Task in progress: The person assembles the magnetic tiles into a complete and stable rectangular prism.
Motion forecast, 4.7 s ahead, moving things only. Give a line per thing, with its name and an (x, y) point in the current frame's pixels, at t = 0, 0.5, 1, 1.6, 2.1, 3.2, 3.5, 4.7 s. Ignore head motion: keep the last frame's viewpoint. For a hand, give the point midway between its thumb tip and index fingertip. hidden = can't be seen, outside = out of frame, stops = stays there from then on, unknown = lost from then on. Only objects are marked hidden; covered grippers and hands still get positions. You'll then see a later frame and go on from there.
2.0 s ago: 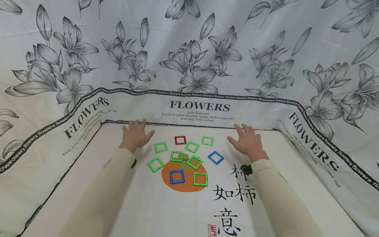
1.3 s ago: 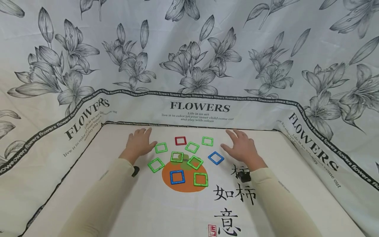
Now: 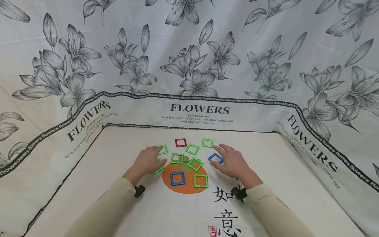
left hand: (171, 154) (175, 161) (180, 166) (184, 174) (186, 179) (189, 179) stops
right hand: (218, 154) (213, 161) (209, 167) (207, 174) (205, 180) (202, 180) stops

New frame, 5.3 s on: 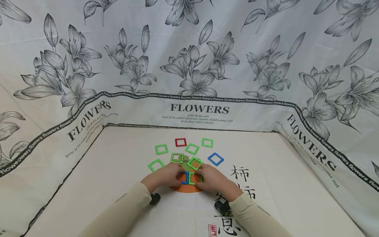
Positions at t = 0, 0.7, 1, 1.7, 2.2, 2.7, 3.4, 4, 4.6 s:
green square magnetic tile: (156, 166) (156, 166) (156, 166) (159, 165) (160, 165) (161, 164) (168, 166) (171, 168) (174, 170)
left hand: (189, 177) (174, 167) (170, 165) (166, 165) (166, 166) (168, 166) (174, 167) (179, 169) (180, 170)

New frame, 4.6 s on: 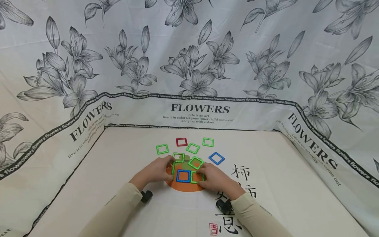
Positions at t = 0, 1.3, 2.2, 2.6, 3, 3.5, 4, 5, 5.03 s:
right hand: (202, 177) (202, 178) (202, 171) (204, 164) (205, 161) (205, 160) (206, 161) (205, 156) (204, 156)

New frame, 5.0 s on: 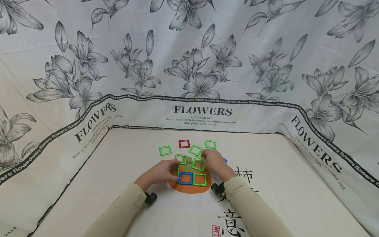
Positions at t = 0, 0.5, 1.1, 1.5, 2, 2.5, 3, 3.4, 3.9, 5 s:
green square magnetic tile: (199, 165) (197, 164) (192, 166) (189, 167) (187, 167) stops
right hand: (207, 158) (204, 159) (200, 161) (197, 163) (195, 164) (194, 164) (193, 164) (193, 165) (191, 165) (191, 159)

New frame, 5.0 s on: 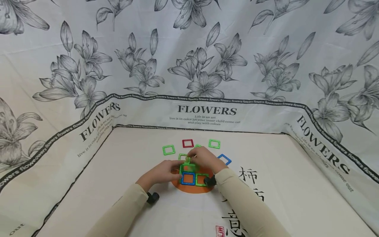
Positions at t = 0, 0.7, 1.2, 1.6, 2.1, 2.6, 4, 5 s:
green square magnetic tile: (185, 159) (185, 159) (189, 159) (191, 158) (198, 161) (202, 163) (203, 169) (203, 169)
right hand: (194, 158) (193, 163) (197, 164) (200, 162) (203, 158) (207, 161) (208, 166) (208, 166)

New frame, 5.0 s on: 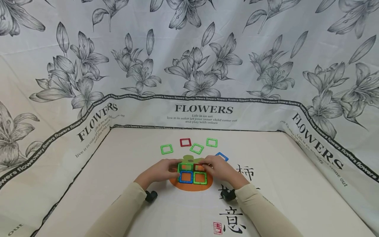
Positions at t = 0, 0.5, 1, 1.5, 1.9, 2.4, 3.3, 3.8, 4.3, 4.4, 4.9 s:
green square magnetic tile: (200, 178) (201, 175) (202, 171) (198, 166) (195, 165) (195, 165) (197, 164) (193, 163) stops
green square magnetic tile: (179, 171) (181, 171) (183, 175) (187, 177) stops
green square magnetic tile: (200, 167) (201, 165) (198, 162) (192, 159) (189, 159) (189, 159) (191, 157) (187, 156) stops
left hand: (188, 167) (189, 168) (190, 170) (190, 172) (191, 174) (191, 175) (192, 174) (193, 174) (191, 173) (191, 172) (192, 169)
right hand: (206, 164) (205, 161) (202, 157) (196, 154) (193, 155) (193, 155) (204, 160) (201, 159) (205, 158) (209, 158) (223, 158)

